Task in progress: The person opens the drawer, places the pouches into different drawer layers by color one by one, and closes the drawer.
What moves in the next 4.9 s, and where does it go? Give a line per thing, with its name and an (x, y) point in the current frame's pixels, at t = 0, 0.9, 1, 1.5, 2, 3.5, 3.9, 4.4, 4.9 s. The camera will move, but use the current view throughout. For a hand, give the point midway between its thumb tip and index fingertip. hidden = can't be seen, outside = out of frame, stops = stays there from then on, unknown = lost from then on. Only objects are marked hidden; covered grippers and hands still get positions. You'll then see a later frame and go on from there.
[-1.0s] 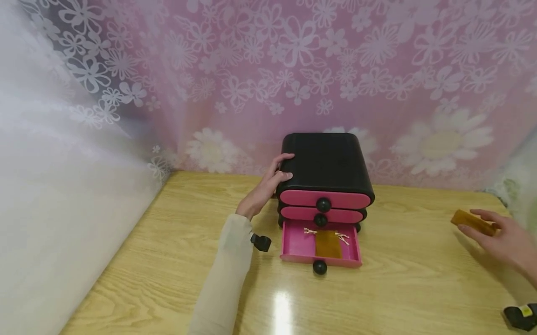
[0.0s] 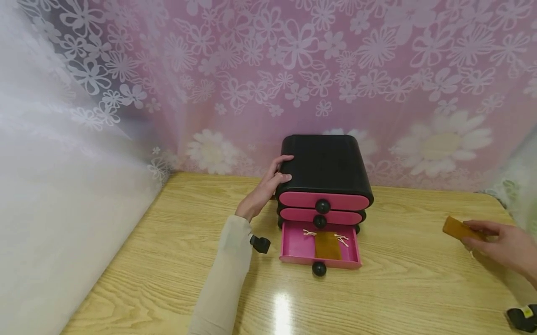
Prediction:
mustard-yellow drawstring pouch: (461, 231) (454, 228) (453, 229) (450, 232) (448, 230) (417, 231) (409, 232) (405, 233) (402, 233)
right hand: (468, 230) (466, 228) (467, 228) (464, 233) (461, 230) (428, 235) (422, 239) (412, 238) (410, 240)

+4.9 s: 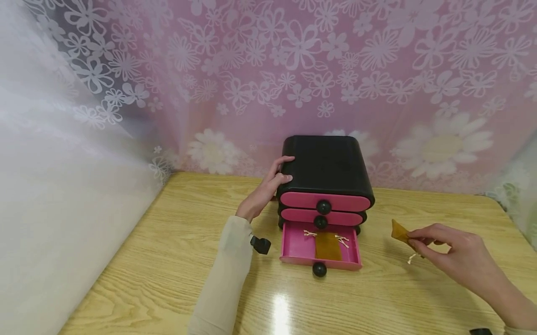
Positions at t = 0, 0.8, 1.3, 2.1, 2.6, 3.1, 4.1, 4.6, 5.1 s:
mustard-yellow drawstring pouch: (403, 234) (387, 234) (379, 234) (369, 236) (365, 235) (350, 235) (337, 239) (331, 239) (329, 236)
right hand: (410, 241) (400, 245) (390, 244) (382, 247) (379, 247) (364, 245) (351, 247) (341, 245) (341, 244)

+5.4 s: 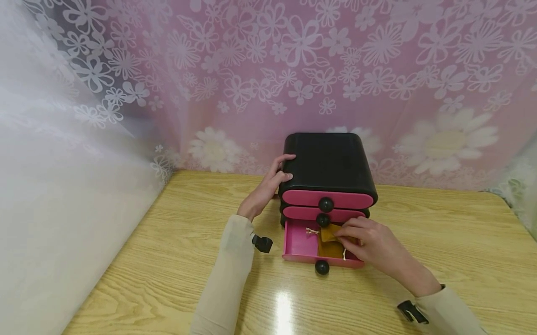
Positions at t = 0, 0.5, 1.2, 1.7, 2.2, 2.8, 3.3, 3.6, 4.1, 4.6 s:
pink drawer with black knob: (321, 248) (321, 248) (321, 248) (321, 248) (321, 248) (320, 248) (319, 243) (318, 239) (317, 234) (316, 230)
right hand: (343, 241) (341, 241) (340, 247) (339, 263) (333, 271) (325, 271) (324, 261) (325, 255) (326, 246) (327, 241)

